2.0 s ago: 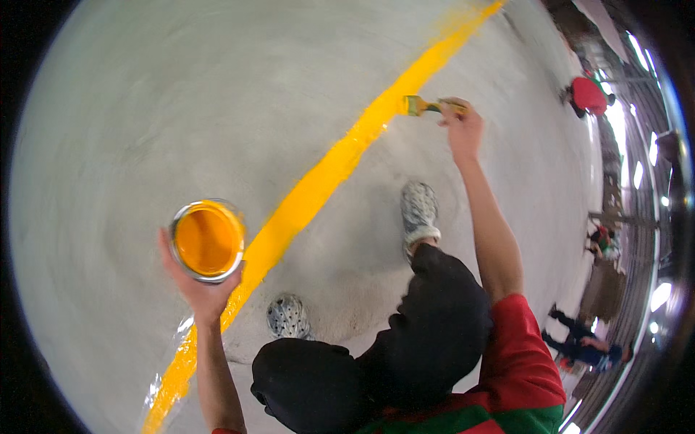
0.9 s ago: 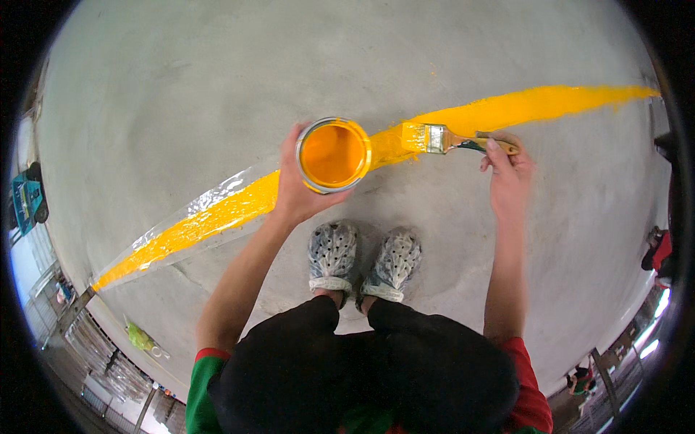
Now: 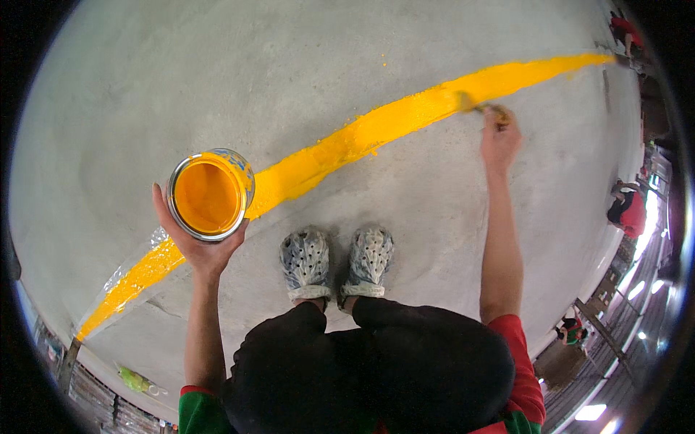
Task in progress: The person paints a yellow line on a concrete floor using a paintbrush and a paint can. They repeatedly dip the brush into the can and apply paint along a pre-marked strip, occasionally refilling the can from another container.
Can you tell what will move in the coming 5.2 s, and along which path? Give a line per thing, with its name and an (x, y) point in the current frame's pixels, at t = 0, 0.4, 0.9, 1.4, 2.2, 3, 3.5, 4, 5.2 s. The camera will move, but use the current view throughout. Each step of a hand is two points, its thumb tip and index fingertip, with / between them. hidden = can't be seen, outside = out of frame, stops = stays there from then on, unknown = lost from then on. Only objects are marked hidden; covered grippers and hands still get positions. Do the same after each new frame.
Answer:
blue can of yellow paint: (211, 194) (219, 179) (243, 143) (309, 140) (447, 38) (501, 7) (555, 21) (548, 19) (586, 35)
paintbrush: (481, 109) (405, 135) (537, 83) (530, 78) (579, 80) (563, 70) (548, 83) (571, 67) (582, 66)
left hand: (243, 218)/(156, 188) (253, 207)/(161, 173) (275, 162)/(173, 147) (340, 169)/(219, 132) (461, 79)/outside (503, 34)/outside (552, 44)/outside (550, 43)/outside (587, 47)/(599, 21)
right hand: (484, 111)/(489, 109) (420, 142)/(420, 131) (538, 85)/(539, 78) (536, 80)/(535, 77) (584, 81)/(585, 80) (569, 72)/(567, 71) (549, 90)/(547, 81) (568, 75)/(570, 64) (579, 76)/(581, 65)

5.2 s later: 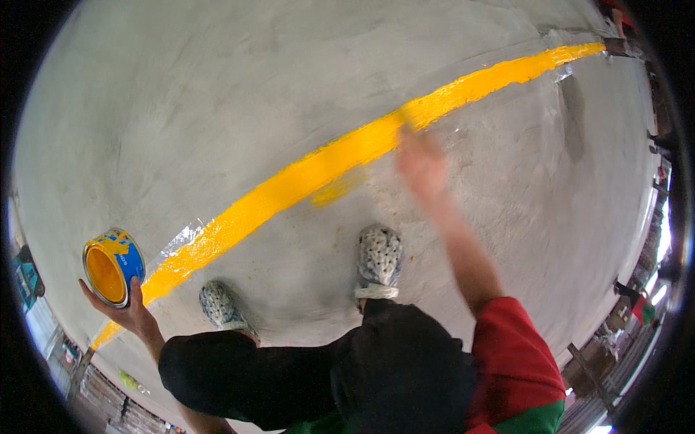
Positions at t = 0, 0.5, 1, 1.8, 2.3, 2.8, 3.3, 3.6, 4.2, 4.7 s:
blue can of yellow paint: (113, 268) (115, 255) (179, 171) (388, 100) (414, 106) (357, 98) (326, 100) (329, 90) (305, 100) (296, 109)
paintbrush: (409, 124) (509, 87) (397, 141) (484, 86) (517, 81) (506, 90) (500, 97) (406, 151) (457, 100) (475, 98)
left hand: (129, 274)/(83, 278) (138, 271)/(75, 270) (197, 200)/(123, 162) (399, 146)/(349, 59) (424, 146)/(383, 66) (385, 127)/(300, 78) (364, 121)/(258, 93) (362, 115)/(264, 80) (349, 116)/(232, 105) (319, 129)/(236, 108)
right hand: (400, 152)/(401, 125) (510, 90)/(513, 82) (410, 140)/(410, 133) (509, 109)/(513, 83) (547, 83)/(542, 76) (505, 102)/(506, 88) (504, 104)/(503, 97) (408, 172)/(404, 159) (457, 123)/(456, 105) (481, 104)/(480, 98)

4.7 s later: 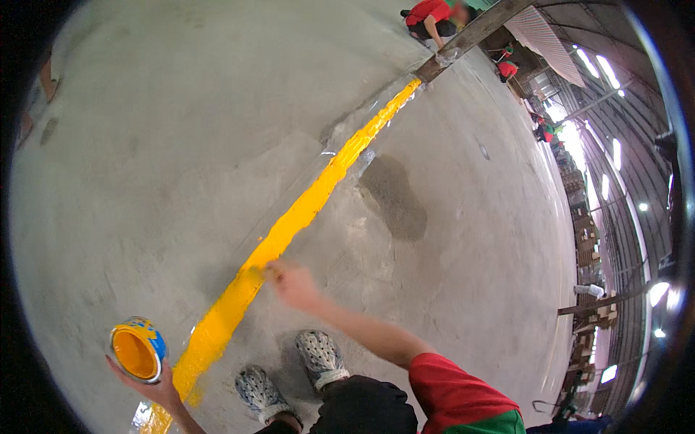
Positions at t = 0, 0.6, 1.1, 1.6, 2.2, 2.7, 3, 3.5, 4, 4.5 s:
blue can of yellow paint: (138, 349) (249, 310) (223, 297) (192, 343) (191, 339) (186, 349) (184, 345) (188, 338) (220, 323) (269, 252)
paintbrush: (263, 270) (248, 316) (295, 243) (288, 242) (317, 210) (324, 201) (268, 286) (315, 215) (340, 183) (357, 150)
left hand: (158, 358)/(107, 358) (269, 339)/(202, 289) (252, 308)/(187, 292) (229, 342)/(148, 370) (221, 342)/(150, 358) (217, 350)/(147, 370) (214, 347)/(145, 364) (216, 341)/(148, 354) (256, 329)/(168, 338) (305, 275)/(215, 249)
right hand: (268, 274)/(269, 266) (266, 322)/(253, 315) (315, 228)/(312, 223) (298, 255)/(290, 244) (323, 214)/(318, 204) (328, 204)/(325, 197) (283, 282)/(277, 276) (322, 219)/(318, 211) (343, 197)/(339, 189) (357, 155)/(358, 150)

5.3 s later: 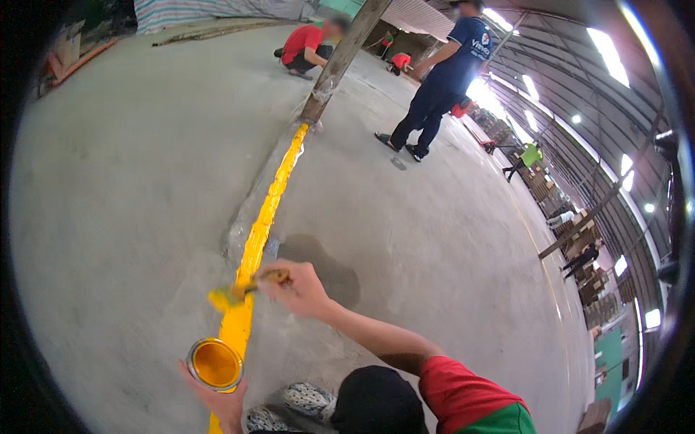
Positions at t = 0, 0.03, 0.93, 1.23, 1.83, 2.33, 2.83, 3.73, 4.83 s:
blue can of yellow paint: (215, 365) (217, 361) (231, 322) (238, 313) (206, 336) (221, 351) (236, 365) (248, 350) (249, 317)
paintbrush: (245, 289) (243, 303) (245, 306) (253, 292) hidden hidden (251, 361) (255, 337) (262, 282)
left hand: (239, 378)/(178, 360) (242, 376)/(180, 356) (255, 337)/(197, 310) (260, 338)/(208, 303) (244, 341)/(186, 327) (244, 339)/(193, 323) (265, 377)/(201, 354) (276, 369)/(220, 338) (272, 326)/(218, 314)
right hand: (267, 289)/(264, 282) (265, 300)/(261, 292) (246, 308)/(242, 301) (274, 292)/(268, 284) (223, 314)/(219, 300) (236, 317)/(228, 305) (266, 373)/(240, 356) (270, 342)/(257, 335) (269, 261)/(264, 258)

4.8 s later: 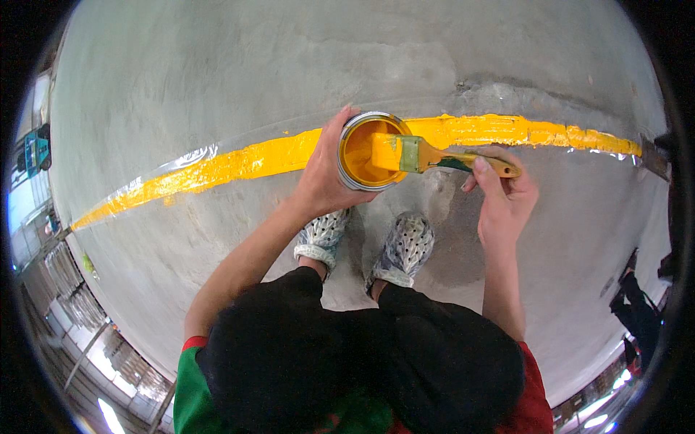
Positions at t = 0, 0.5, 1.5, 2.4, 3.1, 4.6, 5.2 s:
blue can of yellow paint: (372, 151) (371, 141) (287, 118) (289, 113) (285, 111) (328, 116) (464, 149)
paintbrush: (437, 157) (465, 155) (471, 142) (517, 148) (488, 153) (521, 147) (516, 147)
left hand: (376, 185)/(347, 104) (375, 176)/(344, 107) (317, 149)/(235, 98) (311, 140)/(238, 91) (305, 138)/(236, 88) (350, 145)/(295, 69) (452, 196)/(465, 70)
right hand: (475, 161)/(477, 148) (501, 166)/(502, 157) (472, 148)/(479, 143) (514, 162)/(523, 154) (491, 169)/(497, 164) (522, 172)/(535, 164) (495, 167)/(510, 141)

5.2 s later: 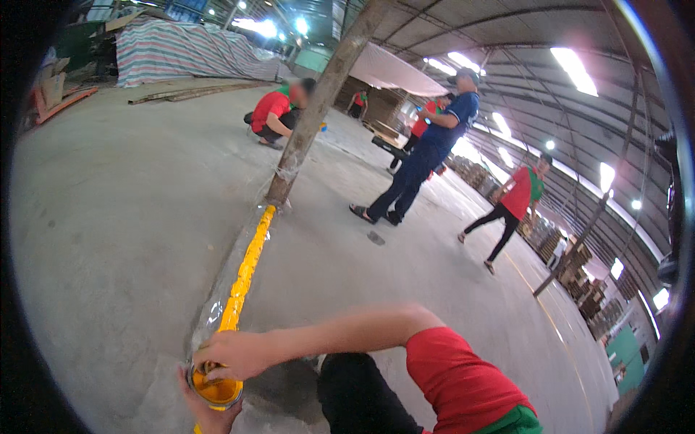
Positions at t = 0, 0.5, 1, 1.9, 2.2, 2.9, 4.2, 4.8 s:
blue can of yellow paint: (215, 386) (199, 353) (207, 361) (220, 373) (207, 372) (203, 368) stops
paintbrush: (208, 368) hidden hidden (245, 303) (240, 320) (245, 322) (250, 297) (248, 293)
left hand: (241, 401)/(175, 365) (224, 371)/(179, 339) (224, 321)/(187, 282) (244, 374)/(196, 379) (230, 372)/(183, 380) (224, 369)/(177, 376) (223, 368)/(177, 369) (223, 369)/(176, 370)
right hand: (215, 382)/(207, 368) (212, 349)/(201, 337) (221, 290)/(209, 281) (249, 297)/(248, 294) (250, 322)/(247, 317) (254, 319)/(250, 313) (254, 292)/(252, 288) (253, 288)/(249, 283)

